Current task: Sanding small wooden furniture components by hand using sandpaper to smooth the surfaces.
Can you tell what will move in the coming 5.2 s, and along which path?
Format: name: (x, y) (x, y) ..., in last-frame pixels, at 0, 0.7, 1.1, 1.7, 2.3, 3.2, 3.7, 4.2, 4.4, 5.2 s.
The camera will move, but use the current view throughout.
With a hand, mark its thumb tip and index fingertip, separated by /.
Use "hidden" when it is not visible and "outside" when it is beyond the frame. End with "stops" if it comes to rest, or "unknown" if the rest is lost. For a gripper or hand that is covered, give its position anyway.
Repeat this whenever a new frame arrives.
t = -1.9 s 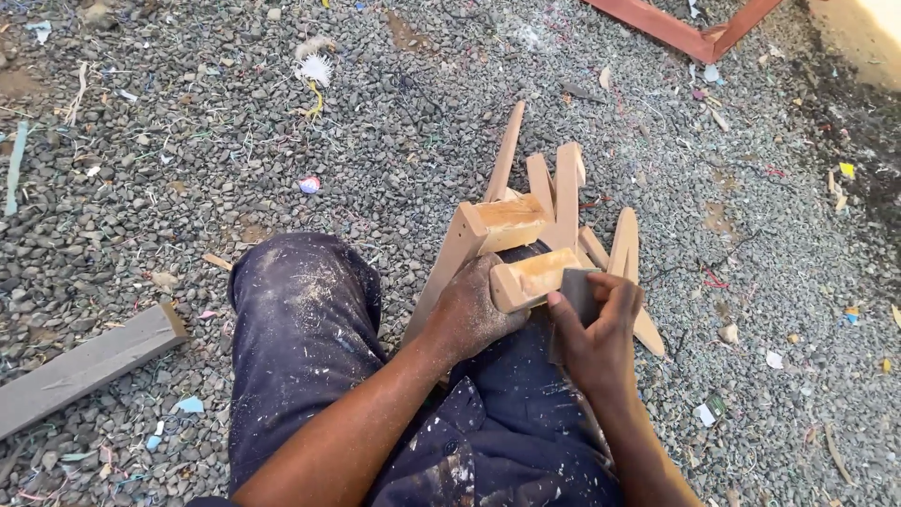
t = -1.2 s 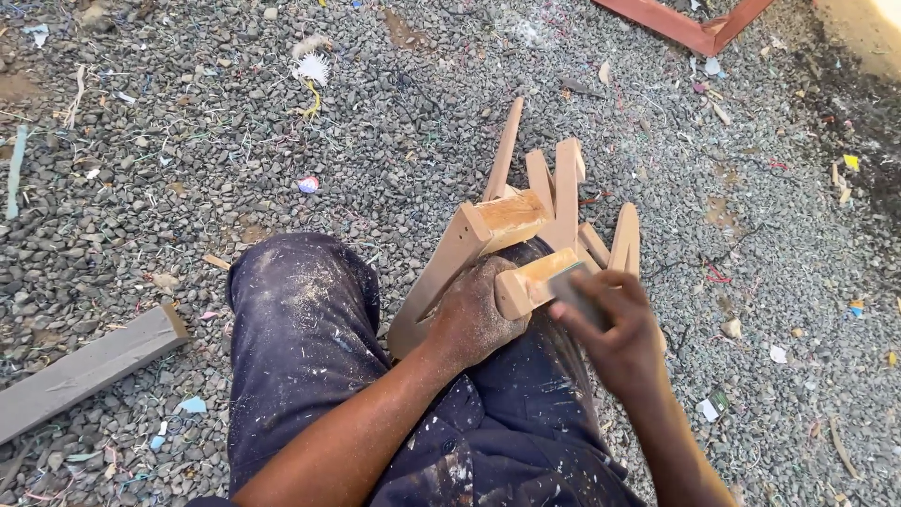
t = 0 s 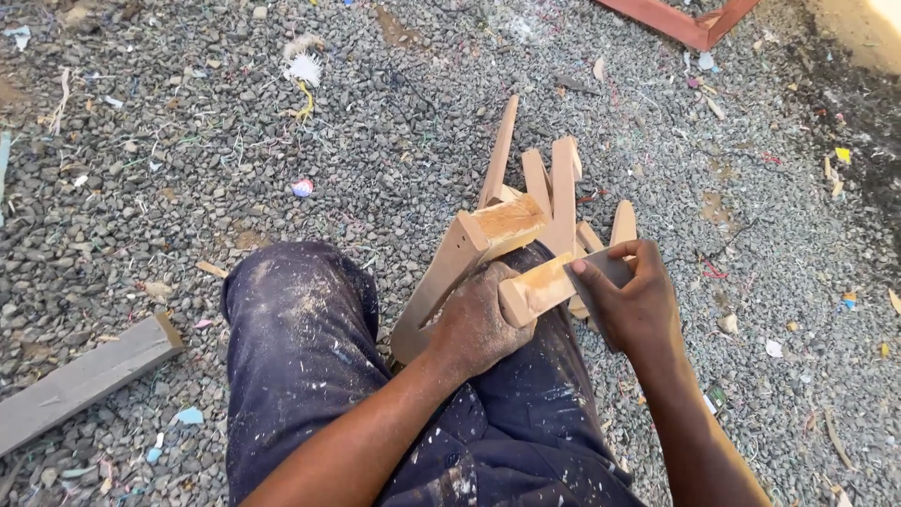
flat gray sanding sheet: (598, 282) (594, 274) (592, 272) (563, 291) (553, 298) (568, 288) (577, 286) (587, 258) (549, 281) (583, 270)
right hand: (569, 263)/(611, 258) (575, 261)/(610, 258) (574, 258)/(609, 257) (540, 289)/(570, 275) (532, 298)/(562, 284) (553, 314)/(567, 274) (551, 293)/(567, 268) (557, 258)/(594, 235) (523, 284)/(559, 253) (552, 260)/(595, 245)

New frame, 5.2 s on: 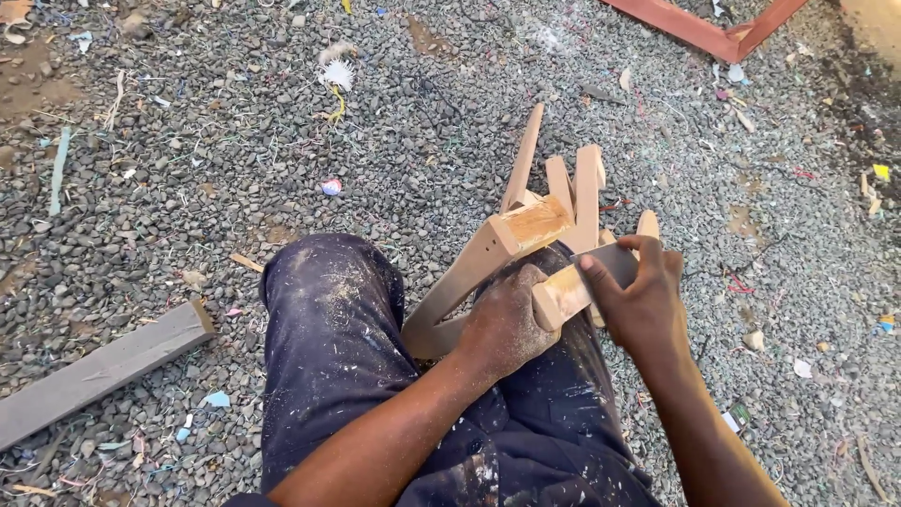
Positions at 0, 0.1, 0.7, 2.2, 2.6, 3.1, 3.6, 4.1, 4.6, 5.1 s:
flat gray sanding sheet: (608, 269) (595, 278) (600, 286) (566, 280) (560, 286) (570, 263) (597, 248) (598, 246) (571, 266) (546, 267)
right hand: (577, 258)/(620, 245) (561, 275)/(603, 255) (570, 270)/(611, 262) (571, 234)/(575, 240) (566, 235)/(571, 241) (574, 221)/(583, 231) (604, 209)/(618, 215) (606, 211)/(622, 208) (574, 224)/(586, 229) (553, 254)/(556, 248)

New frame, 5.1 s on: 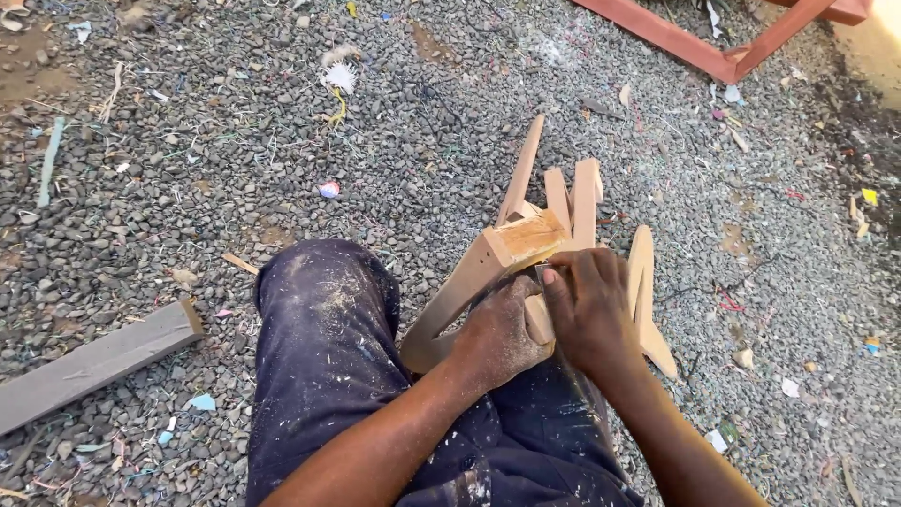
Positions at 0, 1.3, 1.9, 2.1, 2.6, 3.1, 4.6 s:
flat gray sanding sheet: (542, 284) (591, 298) (589, 291) (571, 294) (597, 289) (621, 299) (624, 318)
right hand: (549, 273)/(553, 266) (609, 337)/(586, 295) (604, 322)/(584, 282) (592, 328)/(561, 294) (595, 312)/(595, 277) (598, 302)/(627, 282) (605, 286)/(637, 274)

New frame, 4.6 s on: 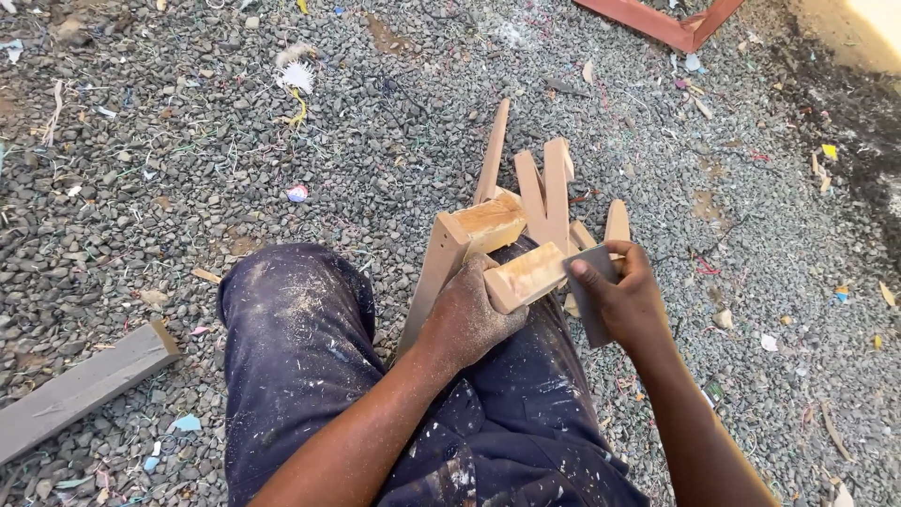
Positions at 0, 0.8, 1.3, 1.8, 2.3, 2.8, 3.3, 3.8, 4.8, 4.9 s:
flat gray sanding sheet: (591, 293) (577, 295) (567, 304) (556, 330) (573, 300) (575, 292) (562, 251) (529, 257) (559, 248) (551, 253)
left hand: (527, 311)/(497, 273) (527, 323)/(508, 280) (526, 321)/(516, 275) (520, 321)/(512, 273) (516, 324)/(511, 272) (538, 338)/(518, 270) (540, 331)/(518, 268) (538, 334)/(514, 275) stops
right hand: (569, 262)/(601, 249) (539, 259)/(574, 249) (542, 267)/(559, 261) (526, 283)/(547, 276) (550, 264)/(571, 259) (556, 255)/(574, 252) (579, 210)/(587, 217) (542, 218)/(549, 220) (571, 207)/(581, 212) (569, 204)/(578, 211)

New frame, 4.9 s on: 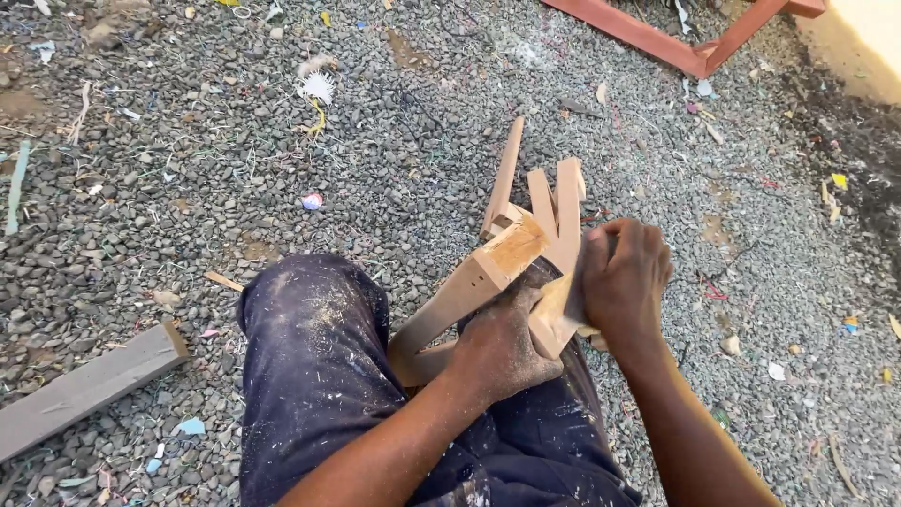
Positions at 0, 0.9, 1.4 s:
flat gray sanding sheet: (577, 276) (553, 281) (581, 252)
right hand: (599, 229)/(606, 235) (563, 234)/(568, 247) (585, 213)/(594, 217)

